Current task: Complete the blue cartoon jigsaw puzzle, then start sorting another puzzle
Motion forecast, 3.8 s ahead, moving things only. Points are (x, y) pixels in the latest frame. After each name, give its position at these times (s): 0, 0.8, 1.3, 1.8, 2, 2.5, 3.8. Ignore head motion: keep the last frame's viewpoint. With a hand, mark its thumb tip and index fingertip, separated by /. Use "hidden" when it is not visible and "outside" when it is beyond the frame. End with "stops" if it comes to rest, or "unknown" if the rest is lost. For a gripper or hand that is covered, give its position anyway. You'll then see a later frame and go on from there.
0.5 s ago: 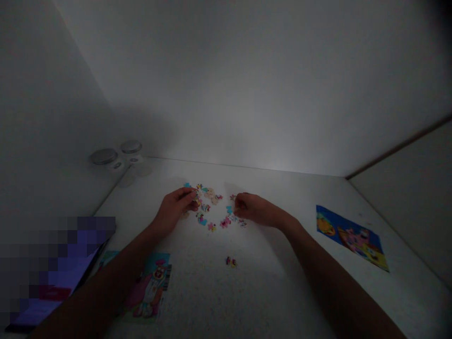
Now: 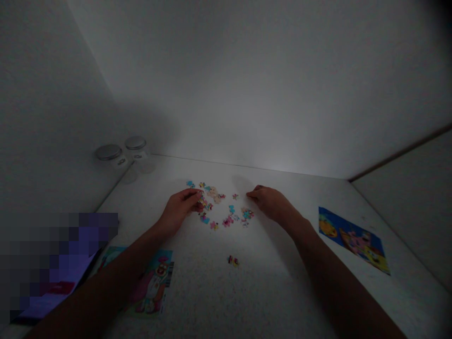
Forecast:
left hand: (202, 196)/(202, 195) (213, 226)/(215, 228) (216, 240)/(211, 244) (223, 245)/(217, 246) (215, 225)/(212, 230) (202, 226)/(199, 232) (214, 202)/(217, 201)
right hand: (255, 199)/(247, 201) (232, 238)/(232, 241) (220, 203)/(217, 195) (218, 204)/(217, 204) (228, 192)/(225, 196) (230, 191)/(230, 193) (244, 202)/(245, 202)

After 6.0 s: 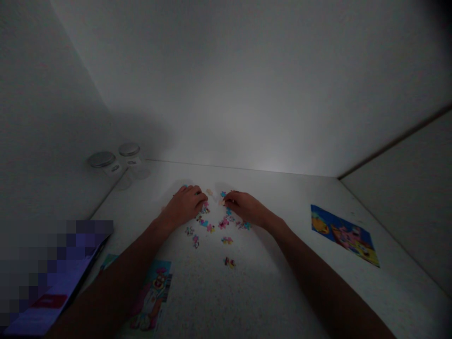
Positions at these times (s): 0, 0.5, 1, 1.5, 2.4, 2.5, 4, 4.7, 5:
left hand: (204, 201)/(206, 202) (213, 209)/(217, 210) (197, 194)/(202, 190) (201, 195)/(202, 196) (167, 202)/(175, 199) (162, 204)/(171, 200) (162, 208)/(163, 210) (168, 206)/(174, 198) (172, 202)/(175, 201)
right hand: (226, 204)/(222, 207) (225, 205)/(222, 204) (209, 196)/(207, 194) (213, 191)/(213, 192) (191, 200)/(190, 198) (189, 199)/(191, 200) (202, 177)/(199, 176) (181, 220)/(182, 221) (178, 237)/(176, 240)

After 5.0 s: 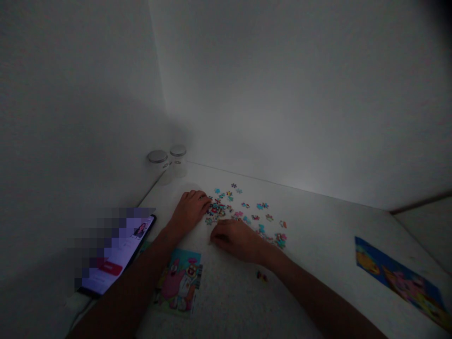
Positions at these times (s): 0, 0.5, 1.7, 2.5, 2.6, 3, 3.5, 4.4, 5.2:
left hand: (209, 204)/(210, 203) (194, 229)/(198, 231) (194, 231)/(195, 232) (230, 217)/(232, 211) (232, 216)/(233, 212) (232, 211)/(230, 213) (211, 210)/(215, 209) (200, 206)/(206, 201) (213, 223)/(215, 208)
right hand: (214, 238)/(211, 241) (222, 216)/(218, 214) (243, 207)/(237, 206) (240, 215)/(239, 213) (241, 213)/(240, 211) (244, 206)/(242, 206) (242, 228)/(240, 221) (261, 193)/(259, 194) (274, 247)/(277, 221)

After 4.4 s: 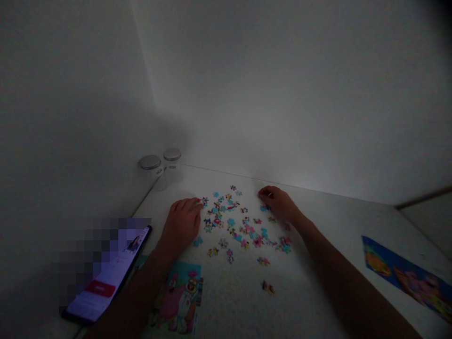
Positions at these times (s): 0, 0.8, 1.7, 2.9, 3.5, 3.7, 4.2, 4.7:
left hand: (198, 213)/(204, 207) (213, 230)/(214, 213) (220, 242)/(220, 218) (178, 209)/(189, 196) (202, 217)/(196, 201) (210, 226)/(203, 204) (230, 255)/(230, 221) (235, 261)/(233, 225)
right hand: (262, 195)/(260, 195) (279, 252)/(280, 224) (263, 270)/(260, 232) (292, 235)/(296, 213) (295, 234)/(293, 214) (296, 233)/(293, 214) (274, 257)/(265, 236) (265, 252)/(257, 245)

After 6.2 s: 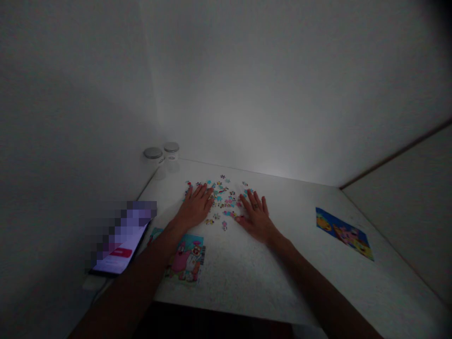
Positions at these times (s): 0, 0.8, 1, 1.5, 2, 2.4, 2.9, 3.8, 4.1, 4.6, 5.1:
lilac puzzle piece: (225, 225) (225, 225) (225, 225) (225, 225) (225, 225) (225, 225) (225, 225) (225, 223) (234, 216) stops
left hand: (213, 201)/(213, 190) (216, 210)/(217, 195) (209, 204)/(209, 188) (199, 197)/(200, 185) (197, 195)/(201, 187) (196, 195)/(197, 186) (192, 191)/(198, 184) (180, 184)/(184, 179) (180, 182)/(183, 178) (186, 186)/(191, 182) (190, 188)/(195, 186)
right hand: (238, 217)/(242, 196) (239, 225)/(244, 199) (237, 227)/(238, 202) (241, 218)/(245, 196) (243, 213)/(246, 195) (245, 213)/(251, 197) (246, 211)/(247, 196) (234, 241)/(224, 224) (241, 225)/(235, 215) (270, 204)/(263, 198) (270, 209)/(261, 207)

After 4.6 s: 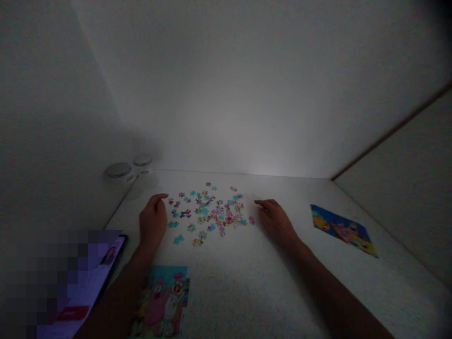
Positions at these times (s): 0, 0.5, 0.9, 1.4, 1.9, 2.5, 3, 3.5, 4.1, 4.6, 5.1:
turquoise puzzle piece: hidden hidden hidden hidden hidden hidden hidden (232, 205) (229, 229) (226, 257) (226, 257)
left hand: (162, 202)/(169, 196) (168, 204)/(174, 200) (168, 203)/(174, 200) (173, 203)/(178, 202) (174, 203)/(178, 202) (175, 203)/(180, 202) (174, 203)/(180, 201) (174, 204)/(180, 202) (176, 205)/(183, 200) (188, 209)/(193, 206) (203, 230)/(207, 233)
right hand: (262, 209)/(254, 202) (262, 214)/(253, 214) (258, 213)/(251, 212) (252, 204)/(245, 195) (242, 198)/(237, 196) (233, 204)/(227, 197) (236, 204)/(234, 203) (229, 209)/(226, 207) (232, 249)/(230, 257) (246, 229)/(237, 227) (257, 222)/(252, 216)

